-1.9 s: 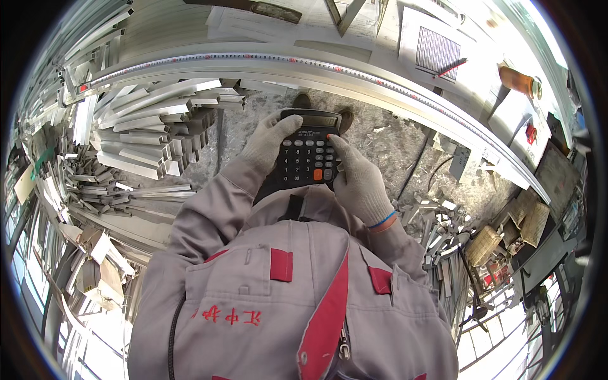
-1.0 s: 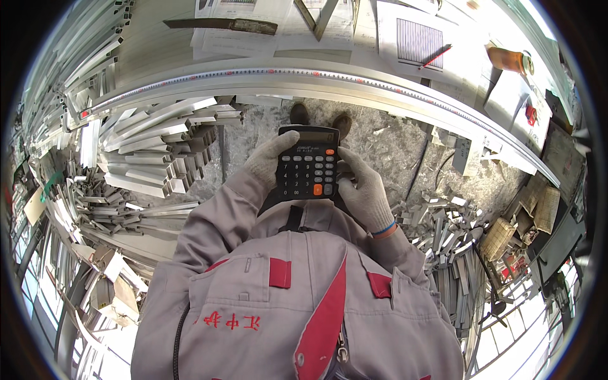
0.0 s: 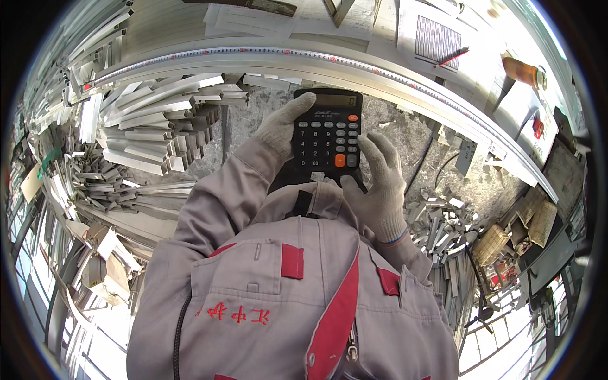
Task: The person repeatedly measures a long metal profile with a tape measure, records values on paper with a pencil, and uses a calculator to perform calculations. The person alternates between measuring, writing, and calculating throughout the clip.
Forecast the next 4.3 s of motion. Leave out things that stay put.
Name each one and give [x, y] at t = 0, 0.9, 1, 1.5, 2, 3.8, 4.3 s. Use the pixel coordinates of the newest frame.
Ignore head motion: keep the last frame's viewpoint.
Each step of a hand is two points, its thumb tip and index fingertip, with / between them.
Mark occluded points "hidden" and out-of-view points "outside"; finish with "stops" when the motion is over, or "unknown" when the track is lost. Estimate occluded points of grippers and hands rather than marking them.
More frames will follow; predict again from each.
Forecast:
right hand: [350, 177]/[362, 140] [336, 177]/[355, 144] [338, 178]/[358, 144] [334, 179]/[335, 149] [331, 178]/[324, 149] [367, 174]/[369, 148] [359, 169]/[355, 144]

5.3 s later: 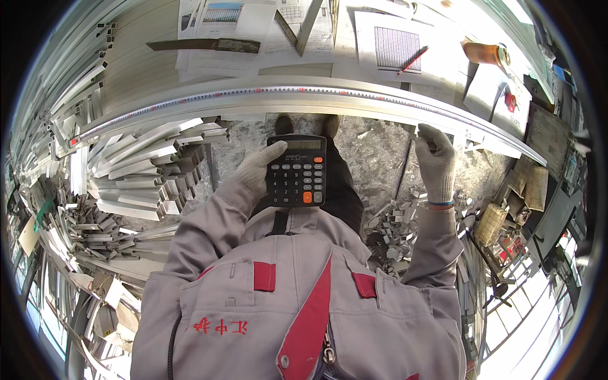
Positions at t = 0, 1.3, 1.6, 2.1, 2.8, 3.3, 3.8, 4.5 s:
black desktop calculator: [296, 171] [315, 173] [301, 179] [285, 190] [294, 193] [292, 171] [309, 170] [304, 160]
red pencil: [412, 60] [418, 116] [378, 123] [332, 134] [345, 142] [361, 192] [354, 186] [361, 203]
left hand: [282, 143]/[293, 146] [289, 151]/[303, 150] [277, 156]/[292, 155] [260, 170]/[277, 168] [276, 170]/[287, 169] [268, 148]/[280, 144] [292, 146]/[302, 139] [286, 134]/[294, 132]
right hand: [419, 139]/[419, 127] [405, 108]/[406, 108] [362, 115]/[357, 105] [320, 129]/[316, 118] [333, 136]/[328, 126] [338, 184]/[329, 173] [329, 183]/[324, 177] [343, 197]/[344, 190]

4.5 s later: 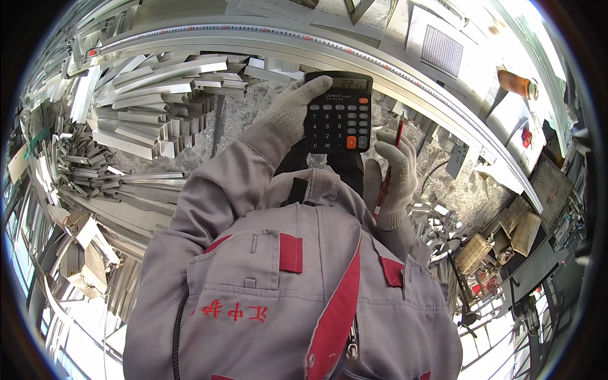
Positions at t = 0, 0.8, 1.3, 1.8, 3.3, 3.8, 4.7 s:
black desktop calculator: [337, 112] [351, 116] [352, 112] [359, 115] [367, 112] [371, 111] [373, 110]
red pencil: [390, 165] [353, 160] [386, 165] [416, 171] [459, 100] [452, 92] [430, 70]
left hand: [329, 80]/[335, 83] [344, 81]/[353, 82] [341, 78]/[351, 83] [349, 80]/[359, 87] [366, 82]/[365, 85] [370, 80]/[369, 85] [372, 81]/[372, 85]
right hand: [372, 156]/[378, 145] [337, 176]/[337, 165] [371, 165]/[373, 161] [406, 163]/[405, 153] [442, 90]/[438, 88] [433, 84]/[427, 81] [407, 66]/[402, 67]

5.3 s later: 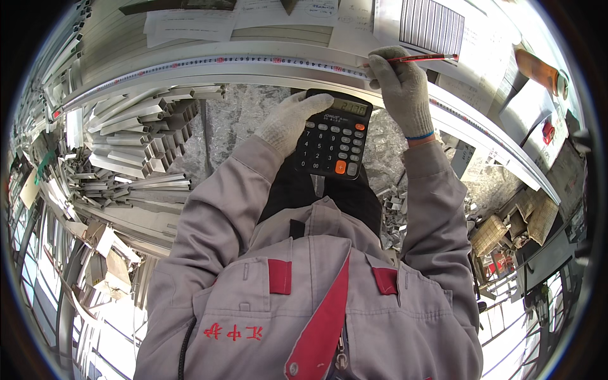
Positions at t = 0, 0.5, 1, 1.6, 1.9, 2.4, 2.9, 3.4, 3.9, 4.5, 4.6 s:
black desktop calculator: [333, 135] [334, 138] [331, 138] [325, 141] [326, 145] [323, 149] [322, 148] [322, 145] [326, 141] [334, 137] [336, 138]
red pencil: [410, 60] [409, 60] [411, 62] [402, 91] [396, 90] [391, 91] [392, 89] [413, 119] [393, 177] [383, 176] [381, 174]
left hand: [329, 96]/[330, 97] [332, 101]/[332, 102] [329, 101]/[330, 102] [322, 104]/[325, 105] [322, 111]/[325, 111] [321, 115]/[323, 116] [319, 112]/[321, 115] [318, 109]/[324, 109] [323, 104]/[330, 103] [330, 98]/[336, 96] [333, 99]/[340, 95]
right hand: [374, 58]/[370, 59] [373, 60]/[369, 60] [374, 60]/[369, 62] [369, 72]/[367, 65] [366, 72]/[364, 64] [363, 71]/[362, 63] [362, 73]/[362, 65] [385, 95]/[382, 86] [365, 157]/[358, 144] [357, 164]/[348, 149] [354, 162]/[347, 149]

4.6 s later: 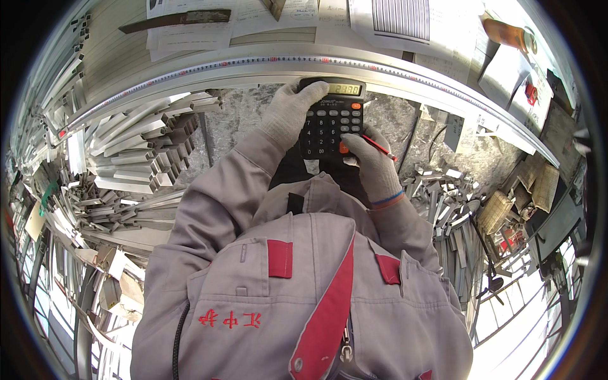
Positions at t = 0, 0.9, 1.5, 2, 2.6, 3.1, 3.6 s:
black desktop calculator: [332, 119] [341, 110] [340, 105] [330, 109] [330, 116] stops
red pencil: [376, 145] [358, 129] [359, 140] [392, 147] [393, 149] [421, 122] [419, 69]
left hand: [324, 85]/[330, 82] [333, 81]/[337, 78] [323, 73]/[327, 72] [307, 73]/[316, 74] [311, 77]/[314, 78] [317, 80]/[321, 81] [323, 79]/[325, 79]
right hand: [350, 137]/[343, 129] [328, 127]/[373, 103] [331, 142]/[378, 109] [368, 133]/[361, 115] [364, 138]/[358, 127] [403, 106]/[398, 85] [392, 62]/[386, 59]

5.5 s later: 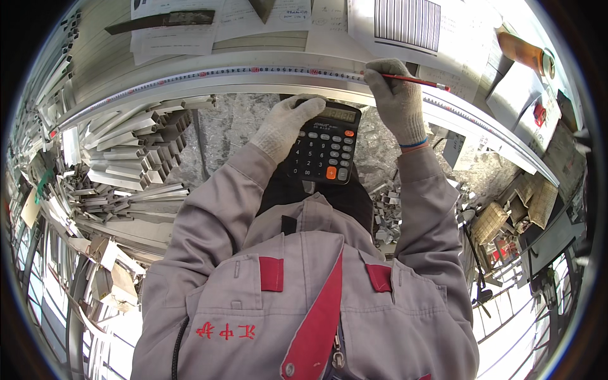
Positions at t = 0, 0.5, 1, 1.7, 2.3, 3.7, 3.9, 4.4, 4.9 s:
black desktop calculator: [324, 142] [321, 142] [319, 145] [317, 138] [320, 138] [304, 123] [303, 125] [318, 133] [355, 148]
red pencil: [407, 80] [412, 91] [407, 97] [390, 169] [371, 173] [355, 164] [368, 171] [395, 180] [441, 166]
left hand: [321, 102]/[321, 103] [316, 102]/[318, 103] [316, 105]/[319, 107] [306, 98]/[312, 98] [318, 96]/[325, 97] [286, 77]/[291, 81] [288, 80]/[293, 81] [307, 87]/[314, 89] [349, 108]/[351, 106]
right hand: [366, 73]/[368, 69] [372, 76]/[374, 72] [372, 78]/[374, 73] [365, 145]/[360, 133] [336, 156]/[332, 148] [319, 162]/[337, 120] [333, 161]/[339, 129] [362, 157]/[354, 138] [419, 148]/[411, 131]

